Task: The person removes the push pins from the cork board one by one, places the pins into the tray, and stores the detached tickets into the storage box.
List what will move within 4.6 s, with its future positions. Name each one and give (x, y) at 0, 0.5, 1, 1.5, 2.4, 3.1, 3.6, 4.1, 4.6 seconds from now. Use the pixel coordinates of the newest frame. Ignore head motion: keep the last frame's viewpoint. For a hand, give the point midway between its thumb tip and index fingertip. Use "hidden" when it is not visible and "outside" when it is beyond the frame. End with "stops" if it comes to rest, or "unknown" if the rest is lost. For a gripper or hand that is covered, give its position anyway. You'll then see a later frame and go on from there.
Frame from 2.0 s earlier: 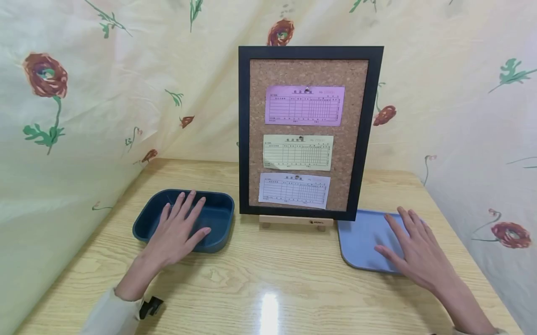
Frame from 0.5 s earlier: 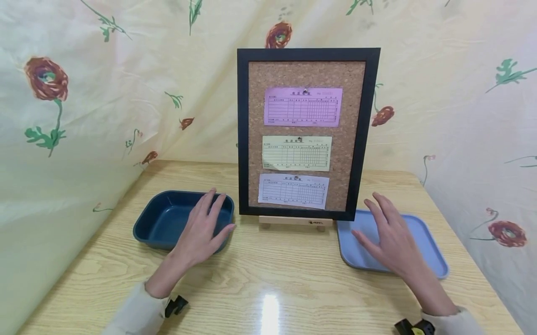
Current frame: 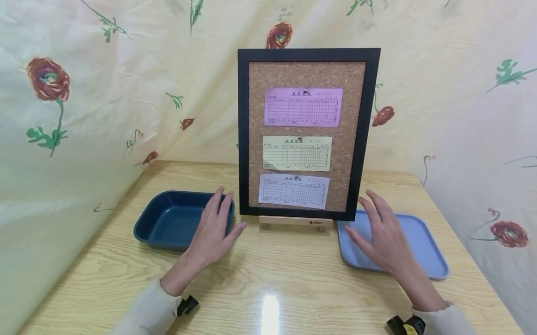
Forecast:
left hand: (248, 207) (258, 204) (266, 198) (269, 192) (270, 187) stops
right hand: (363, 213) (354, 210) (343, 206) (334, 200) (320, 193) (315, 191) (312, 188) stops

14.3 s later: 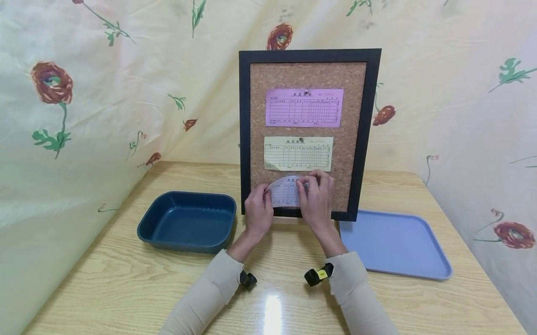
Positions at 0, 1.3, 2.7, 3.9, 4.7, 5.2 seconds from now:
white paper ticket: (292, 192) (292, 193) (288, 196) (272, 195) (256, 196) (242, 195)
left hand: (279, 189) (277, 190) (270, 195) (253, 194) (236, 196) (222, 196)
right hand: (309, 182) (313, 185) (326, 189) (348, 193) (364, 199) (378, 203)

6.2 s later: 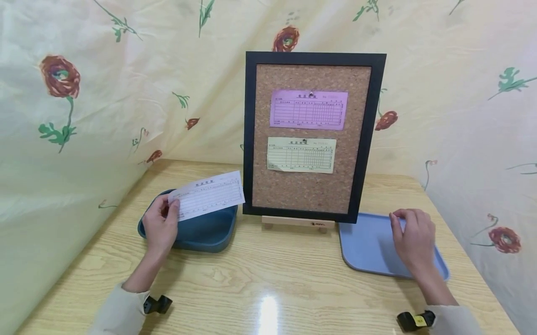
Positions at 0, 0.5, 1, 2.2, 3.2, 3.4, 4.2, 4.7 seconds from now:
white paper ticket: (208, 195) (194, 202) (184, 206) (200, 228) stops
left hand: (184, 200) (172, 205) (162, 207) (177, 202) (212, 194) (216, 193) (235, 187) (246, 185)
right hand: (404, 216) (414, 221) (418, 228) (413, 224) (398, 206) (394, 203) (379, 192) (367, 187)

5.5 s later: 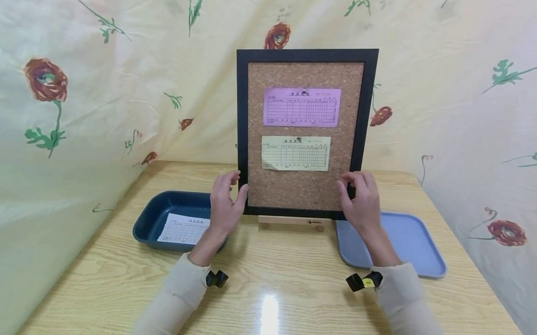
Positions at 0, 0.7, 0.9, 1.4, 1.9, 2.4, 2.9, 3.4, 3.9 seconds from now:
left hand: (252, 179) (262, 173) (263, 171) (264, 164) (265, 161) (269, 160) (269, 156) (271, 151) (273, 151)
right hand: (350, 180) (341, 174) (337, 173) (330, 170) (323, 165) (318, 160) (313, 154) (312, 148) (311, 145)

